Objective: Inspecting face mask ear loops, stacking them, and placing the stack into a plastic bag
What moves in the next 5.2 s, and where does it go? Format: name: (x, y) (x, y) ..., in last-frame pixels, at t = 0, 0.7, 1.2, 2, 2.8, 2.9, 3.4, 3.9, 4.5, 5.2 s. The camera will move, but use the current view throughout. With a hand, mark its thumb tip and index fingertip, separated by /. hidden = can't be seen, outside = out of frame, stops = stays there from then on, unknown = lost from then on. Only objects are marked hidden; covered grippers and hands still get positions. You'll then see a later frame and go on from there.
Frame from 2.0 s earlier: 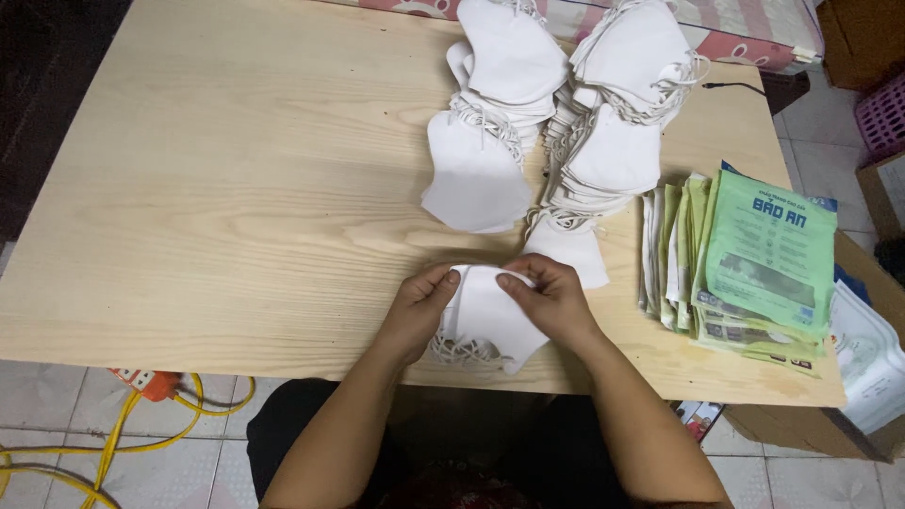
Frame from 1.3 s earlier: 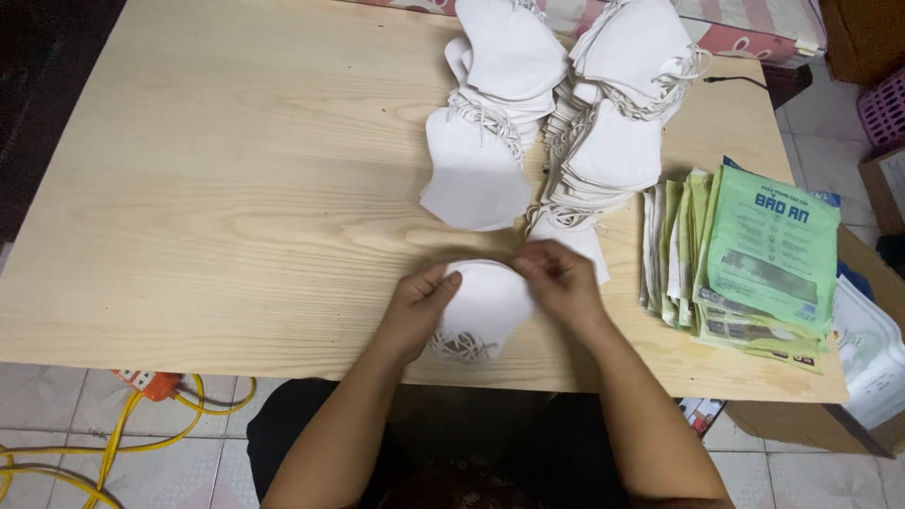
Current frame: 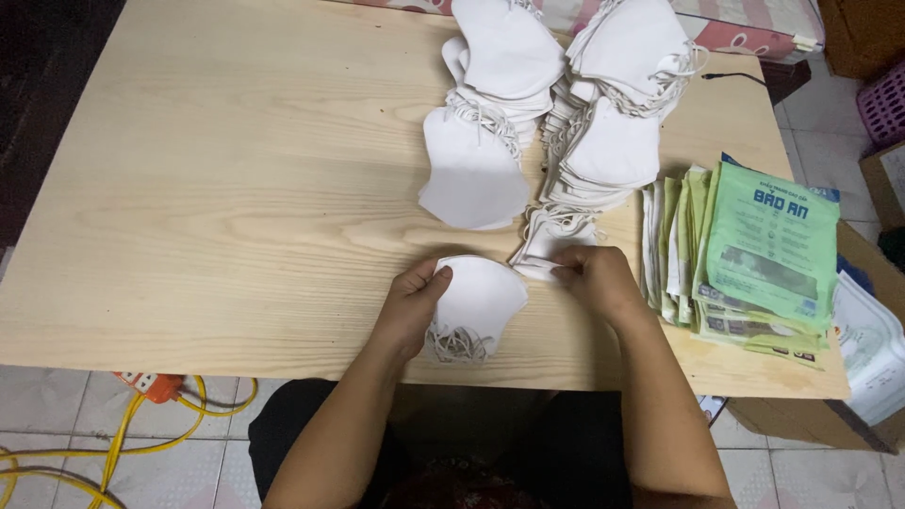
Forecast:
white face mask: (552, 257) (495, 309) (492, 313) (488, 308) hidden hidden hidden hidden hidden hidden
white face mask: hidden (570, 251) (570, 251) (552, 254) (492, 321) (491, 319) (488, 318) hidden hidden hidden
white face mask: hidden hidden hidden hidden (570, 250) (570, 250) (560, 246) (517, 304) (493, 305) (490, 315)
left hand: (452, 269)/(462, 258) (453, 271)/(467, 266) (468, 281)/(481, 269) (454, 280)/(471, 269) (463, 279)/(471, 280) (462, 279)/(468, 282) (457, 278)/(467, 277) (421, 251)/(457, 272) (473, 281)/(476, 281) (459, 281)/(467, 265)
right hand: (561, 272)/(554, 261) (503, 282)/(500, 269) (490, 280)/(490, 273) (578, 249)/(565, 235) (487, 289)/(486, 264) (506, 276)/(504, 255) (527, 278)/(528, 254) (559, 282)/(543, 263) (504, 291)/(496, 262) (545, 277)/(539, 245)

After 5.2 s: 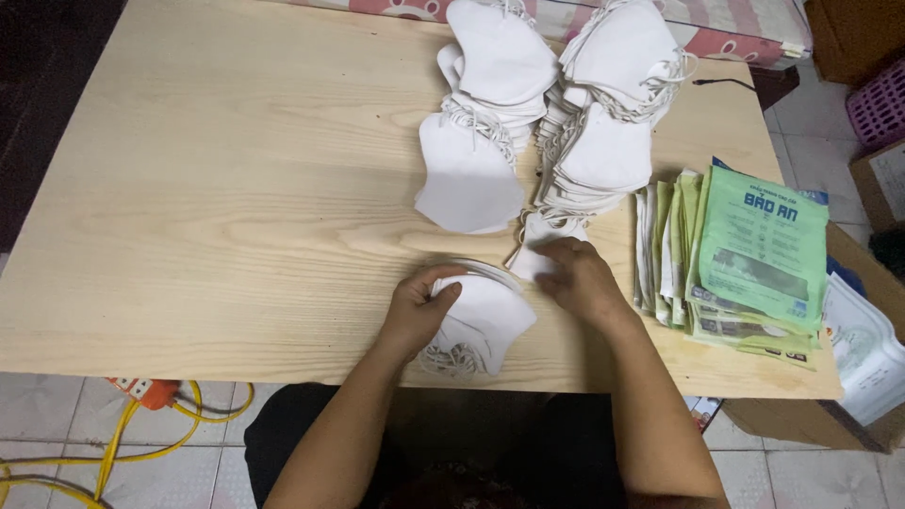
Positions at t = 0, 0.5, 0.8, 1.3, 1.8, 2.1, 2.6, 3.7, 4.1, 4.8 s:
stack of white face masks: (478, 317) (474, 313) (473, 314) (472, 313) (467, 312) (461, 319) (462, 310) (471, 313) (480, 305) (492, 302)
small pile of white face masks: (547, 243) (547, 243) (546, 245) (545, 239) (598, 311) (548, 284) (578, 260) stops
white face mask: (485, 317) (481, 313) (480, 314) (478, 314) (472, 315) (465, 320) (467, 311) hidden hidden hidden
white face mask: hidden hidden hidden hidden hidden hidden (558, 259) (475, 308) (486, 302) (498, 295)
left hand: (454, 284)/(462, 268) (447, 281)/(466, 273) (446, 281)/(467, 275) (446, 283)/(466, 275) (443, 283)/(462, 274) (439, 287)/(459, 279) (442, 296)/(457, 277) (456, 274)/(463, 280) (460, 275)/(469, 269) (471, 267)/(487, 255)
right hand: (540, 279)/(533, 248) (551, 277)/(541, 258) (541, 288)/(538, 252) (543, 271)/(559, 222) (609, 275)/(613, 260) (584, 231)/(598, 244) (549, 260)/(550, 227) (471, 289)/(473, 279) (544, 250)/(555, 214) (598, 243)/(595, 233)

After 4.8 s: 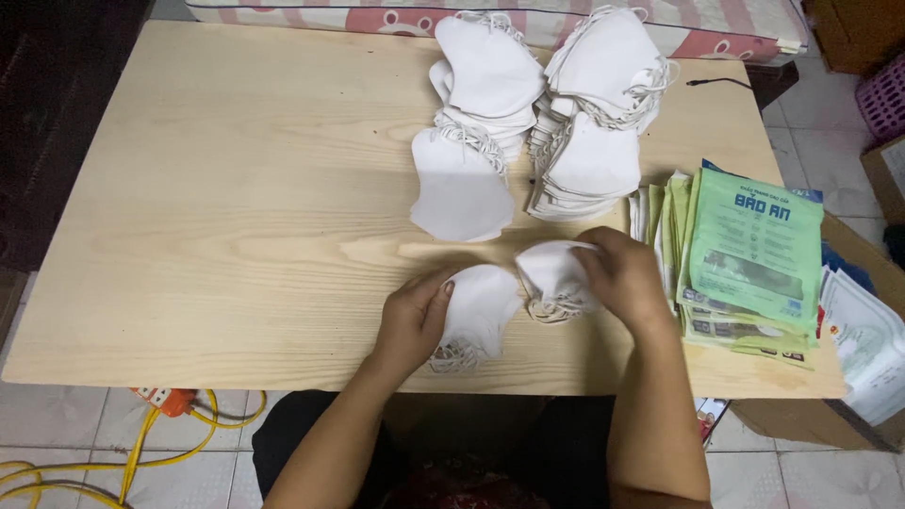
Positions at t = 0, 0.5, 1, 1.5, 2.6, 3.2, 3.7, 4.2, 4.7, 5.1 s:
white face mask: (557, 271) (490, 293) (478, 301) (465, 296) (464, 303) (475, 302) (474, 304) hidden hidden hidden
white face mask: hidden hidden (547, 266) (547, 266) (547, 266) (554, 267) (558, 271) (475, 304) stops
left hand: (451, 280)/(467, 268) (441, 273)/(460, 267) (447, 276)/(463, 261) (411, 274)/(425, 265) (440, 275)/(456, 270) (443, 276)/(459, 271) stops
right hand: (581, 252)/(578, 242) (520, 272)/(520, 265) (504, 280)/(506, 271) (553, 271)/(566, 227) (560, 265)/(565, 242) (561, 265)/(561, 243) (578, 277)/(582, 244) (478, 302)/(483, 280) (536, 263)/(547, 244) (552, 270)/(561, 237)

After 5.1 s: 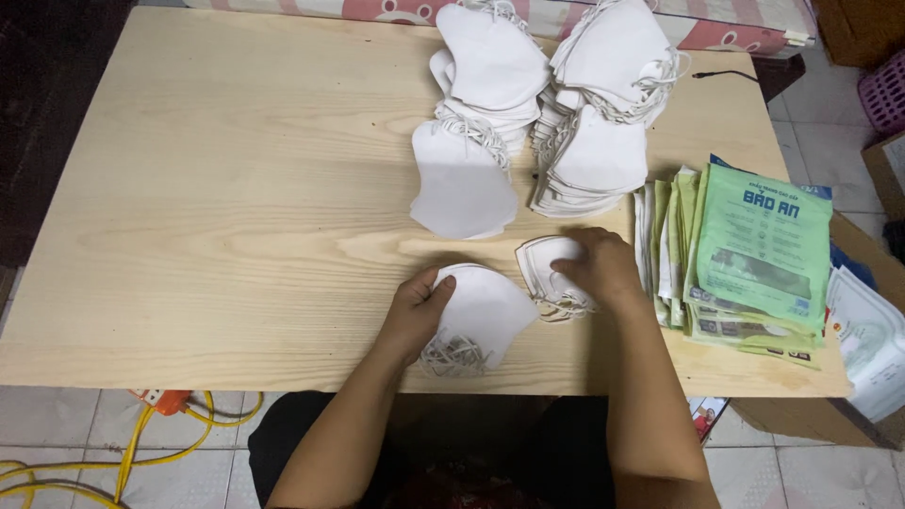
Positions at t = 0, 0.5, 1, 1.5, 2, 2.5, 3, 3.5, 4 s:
white face mask: (557, 269) (555, 276) (488, 310) (470, 314) (503, 310) (468, 318) (472, 315) (468, 315) hidden
white face mask: hidden hidden hidden (577, 265) (577, 265) (577, 265) (551, 267) (575, 261) (496, 312)
right hand: (556, 266)/(565, 233) (579, 253)/(582, 243) (525, 273)/(528, 253) (501, 279)/(501, 265) (535, 271)/(538, 256) (516, 263)/(512, 250) (557, 264)/(567, 234) (594, 244)/(598, 232) (502, 286)/(504, 278)

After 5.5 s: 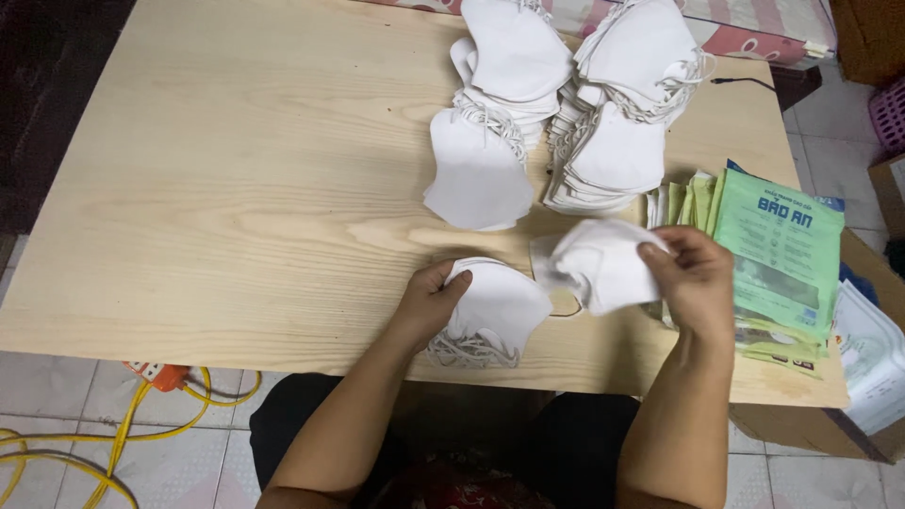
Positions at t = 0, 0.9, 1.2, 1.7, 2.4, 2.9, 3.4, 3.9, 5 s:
stack of white face masks: (489, 310) (473, 315) (476, 313) (489, 317) (499, 317) (486, 319) (487, 326) (485, 332) (585, 224)
white face mask: (605, 264) (518, 294) (544, 303) (503, 308) (506, 308) hidden hidden hidden hidden
white face mask: hidden hidden (569, 252) (569, 252) (567, 268) (528, 300) (499, 288) (455, 246) (489, 296)
left hand: (469, 272)/(479, 267) (472, 268)/(483, 265) (467, 273)/(468, 248) (472, 273)/(475, 269) (478, 276)/(481, 271) (464, 267)/(476, 263) (453, 261)/(460, 256) (398, 229)/(405, 226) (465, 272)/(478, 264)
right hand: (638, 250)/(652, 232) (538, 269)/(541, 259) (549, 277)/(551, 263) (510, 284)/(510, 275) (577, 256)/(586, 235) (538, 271)/(538, 260) (546, 240)/(541, 236) (474, 314)/(473, 273) (608, 224)/(609, 220)

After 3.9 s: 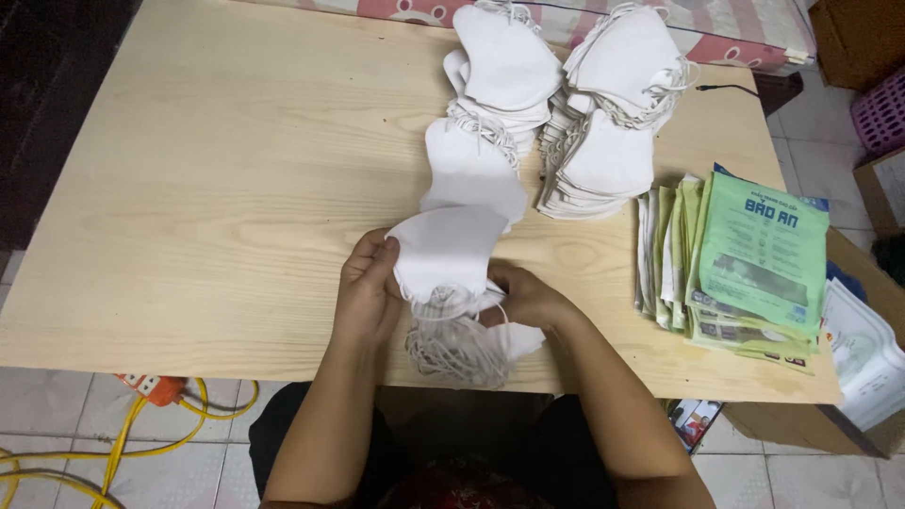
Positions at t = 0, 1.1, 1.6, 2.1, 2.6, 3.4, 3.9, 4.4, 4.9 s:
stack of white face masks: (478, 336) (572, 229) stops
white face mask: (445, 252) (480, 301) (475, 303) (478, 306) hidden hidden hidden hidden hidden
white face mask: hidden (580, 253) (512, 314) (502, 314) (500, 304) (476, 303) hidden hidden hidden
white face mask: hidden hidden (589, 250) (589, 250) (575, 259) (522, 315) (507, 316) (497, 305) (488, 301)
white face mask: hidden hidden hidden hidden hidden (586, 251) (586, 251) (566, 258) (570, 269)
left hand: (391, 238)/(398, 235) (458, 278)/(470, 271) (466, 282)/(480, 271) (479, 291)/(489, 276) (470, 283)/(479, 270) (471, 280)/(482, 273) (481, 290)/(490, 277) (473, 283)/(482, 271) (466, 280)/(474, 267)
right hand: (467, 320)/(465, 280) (596, 228)/(597, 225) (514, 294)/(513, 281) (498, 292)/(502, 279) (577, 251)/(590, 225) (520, 293)/(524, 279) (499, 291)/(503, 278) (573, 256)/(584, 227) (583, 264)/(595, 246)

